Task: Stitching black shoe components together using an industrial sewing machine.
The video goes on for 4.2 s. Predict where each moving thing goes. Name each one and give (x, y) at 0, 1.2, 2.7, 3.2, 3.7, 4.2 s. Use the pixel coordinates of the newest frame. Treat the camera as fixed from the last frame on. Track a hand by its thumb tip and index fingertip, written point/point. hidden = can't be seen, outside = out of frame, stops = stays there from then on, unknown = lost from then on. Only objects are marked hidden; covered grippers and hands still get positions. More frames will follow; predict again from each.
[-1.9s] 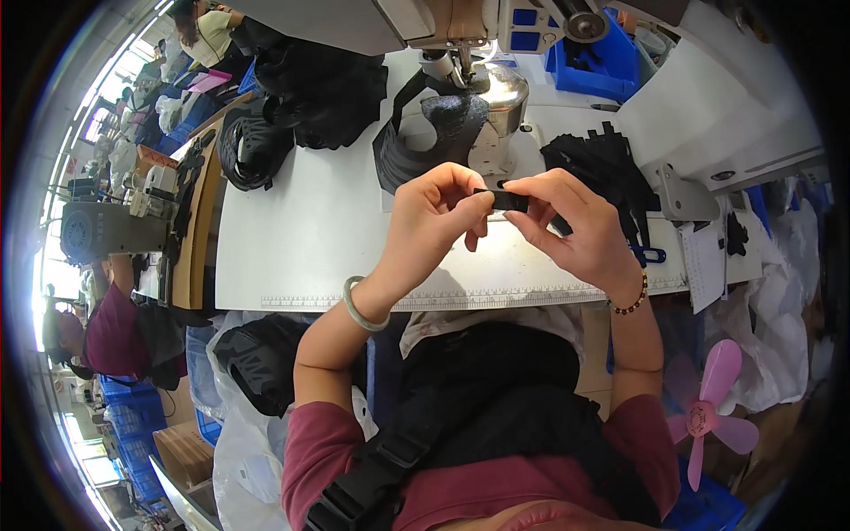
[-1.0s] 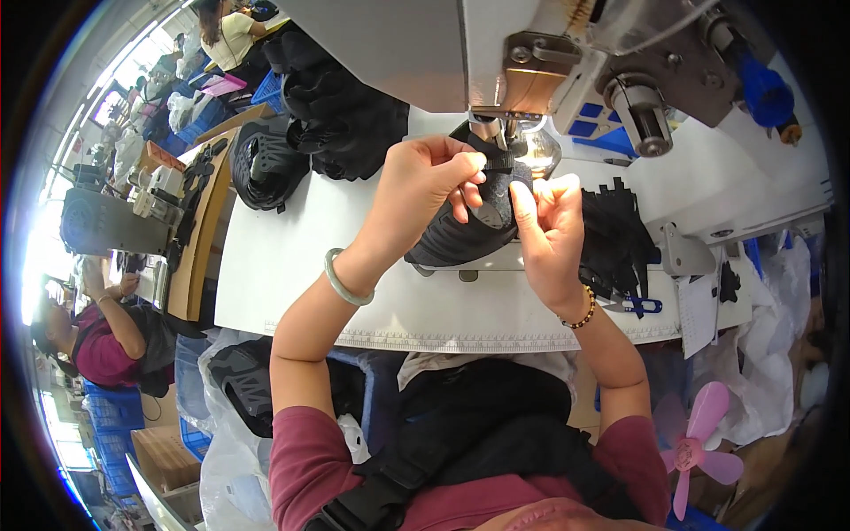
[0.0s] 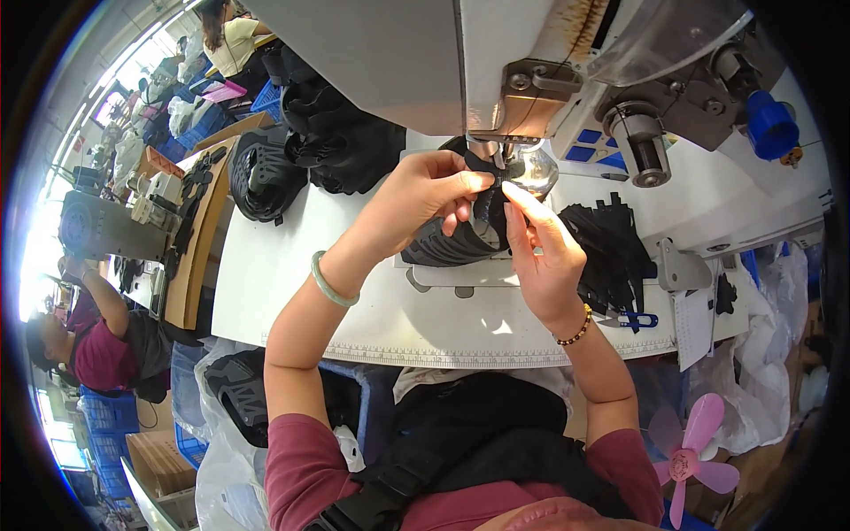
black shoe upper: (452, 239) (460, 226) (472, 255) (480, 263) (477, 261) (474, 257)
blue thread snips: (635, 321) (635, 321) (635, 321) (635, 321) (622, 322) (519, 236)
left hand: (485, 173)/(476, 190) (485, 149)/(480, 163) (471, 185)/(472, 165) (471, 210)/(463, 212) (469, 213)/(462, 219) (464, 205)/(458, 220)
right hand: (507, 217)/(508, 190) (509, 208)/(537, 202) (745, 129)/(689, 91) (647, 281)/(640, 272) (637, 331)/(638, 318) (531, 253)/(534, 248)

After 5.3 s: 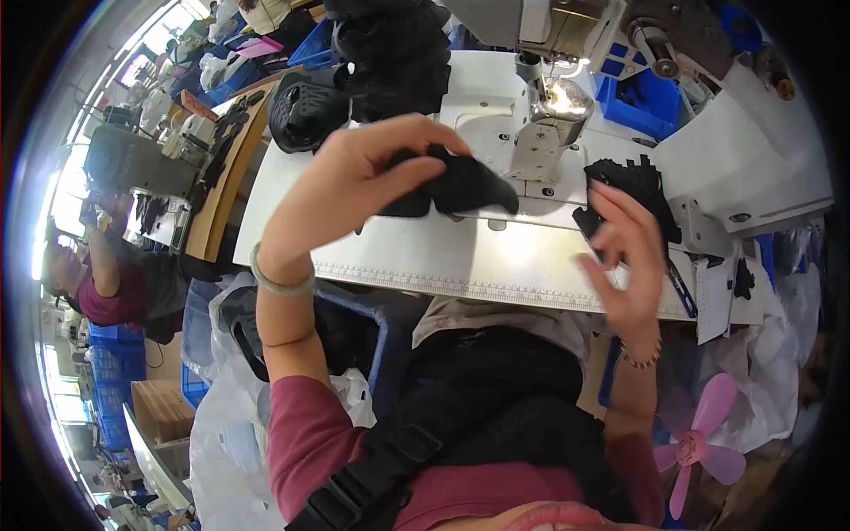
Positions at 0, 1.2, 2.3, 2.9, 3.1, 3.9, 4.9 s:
black shoe upper: (449, 186) (388, 161) (321, 169) (302, 108) stops
black webbing strip: hidden (419, 168) (373, 234) hidden hidden hidden hidden
left hand: (430, 169)/(450, 144) (391, 173)/(421, 173) (292, 168)/(296, 155) (256, 108)/(252, 107) (321, 102)/(320, 97) (416, 148)/(423, 140) (512, 82)/(525, 72)
right hand: (585, 256)/(602, 205) (446, 191)/(423, 181) (432, 286)/(414, 237) (575, 107)/(588, 97) (568, 93)/(575, 83) (571, 100)/(572, 83) (576, 243)/(573, 235)

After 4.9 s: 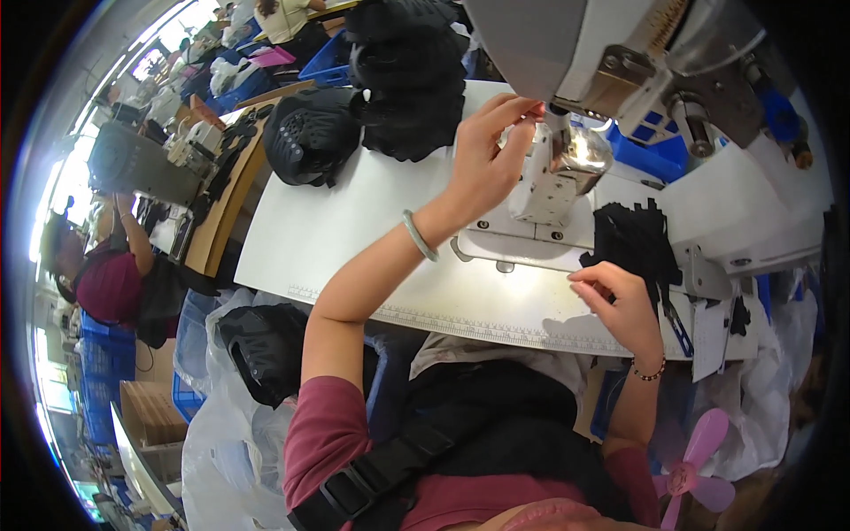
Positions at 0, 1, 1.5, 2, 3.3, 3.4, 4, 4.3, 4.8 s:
black shoe upper: hidden (321, 11) (400, 237) (479, 208) (540, 182) (541, 186) (535, 168) (523, 181) (523, 181)
black webbing strip: hidden hidden hidden hidden hidden hidden hidden (630, 205) (549, 282)
left hand: (526, 126)/(539, 115) outside (354, 242)/(375, 216) (487, 191)/(473, 216) (542, 128)/(548, 143) (541, 124)/(546, 140) (504, 199)/(508, 190) (499, 249)/(510, 244) (529, 270)/(532, 248)
right hand: (579, 288)/(576, 279) (535, 301)/(532, 294) (425, 301)/(412, 276) (506, 245)/(507, 245) (558, 194)/(551, 196) (557, 194)/(549, 192) (643, 225)/(644, 219) (640, 209)/(643, 207) (556, 282)/(554, 284)

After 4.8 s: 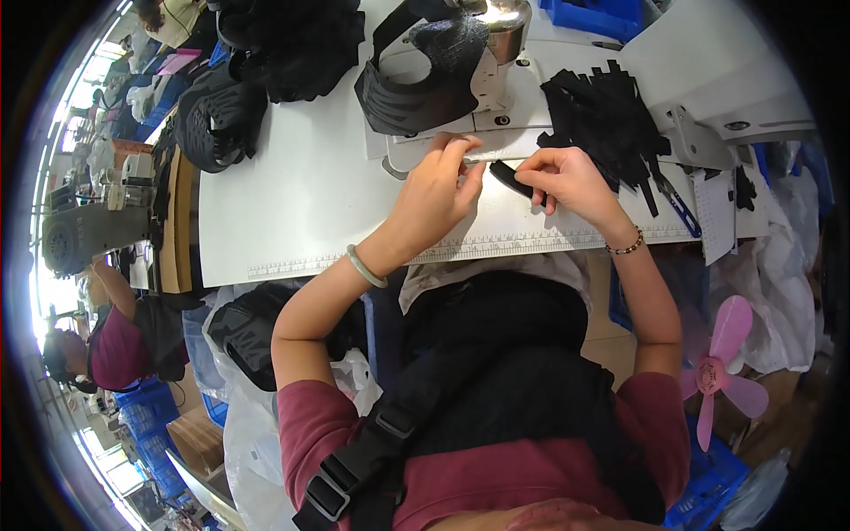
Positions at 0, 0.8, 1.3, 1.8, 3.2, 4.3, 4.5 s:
black webbing strip: (511, 179) (532, 174) (517, 156) (506, 157) (491, 114) (457, 40) (460, 42)
left hand: (482, 171)/(478, 146) (495, 167)/(518, 139) (507, 167)/(514, 139) (498, 158)/(500, 138) (467, 118)/(463, 122) (435, 40)/(430, 55) (439, 40)/(428, 58)
right hand: (518, 177)/(518, 180) (542, 155)/(531, 150) (525, 157)/(526, 148) (519, 155)/(518, 144) (500, 137)/(510, 97) (474, 84)/(480, 42) (474, 83)/(478, 41)

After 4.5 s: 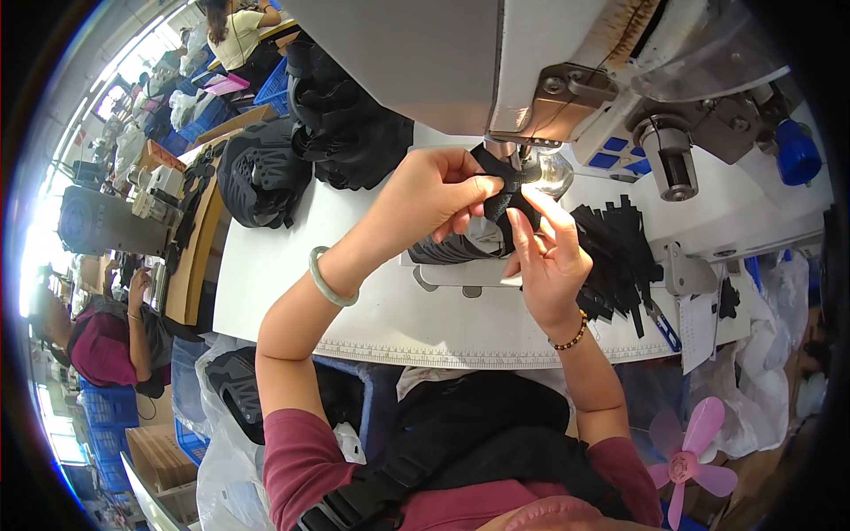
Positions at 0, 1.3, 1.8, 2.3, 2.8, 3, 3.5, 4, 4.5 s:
black shoe upper: (467, 239) (475, 224) (468, 239) (392, 281) (394, 284) (395, 282) (364, 298) (255, 184) (269, 167)
black webbing strip: (510, 186) (506, 181) (462, 212) (414, 246) (438, 287) (441, 290) (341, 259) (282, 239) (268, 225)
left hand: (494, 182)/(481, 195) (491, 151)/(494, 162) (495, 150)/(498, 165) (384, 278)/(408, 230) (394, 263)/(398, 216) (396, 264)/(401, 223) (314, 263)/(347, 279) (221, 184)/(220, 173) (240, 140)/(244, 140)
right hand: (513, 224)/(525, 188) (519, 208)/(550, 211) (507, 222)/(537, 222) (440, 268)/(428, 233) (445, 310)/(431, 307) (449, 314)/(435, 312) (404, 363)/(390, 354) (406, 347)/(382, 323) (418, 341)/(402, 331)

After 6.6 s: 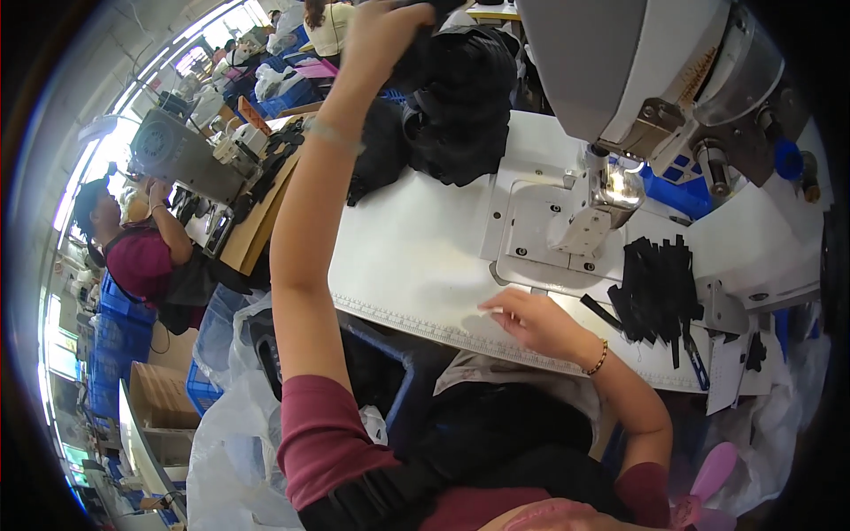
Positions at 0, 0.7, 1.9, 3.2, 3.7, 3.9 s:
black shoe upper: (428, 29) (530, 230) (576, 218) (550, 210) stops
black webbing strip: (600, 312) (600, 312) (600, 312) (596, 320) (591, 291) (591, 290)
left hand: (436, 19)/(428, 31) (524, 229)/(512, 244) (577, 167)/(569, 182) (575, 299)/(597, 288) (587, 294)/(598, 278) (585, 288)/(593, 276)
right hand: (500, 318)/(489, 307) (534, 264)/(528, 265) (607, 219)/(594, 227) (602, 313)/(597, 307) (599, 292)/(600, 286) (598, 290)/(602, 284)

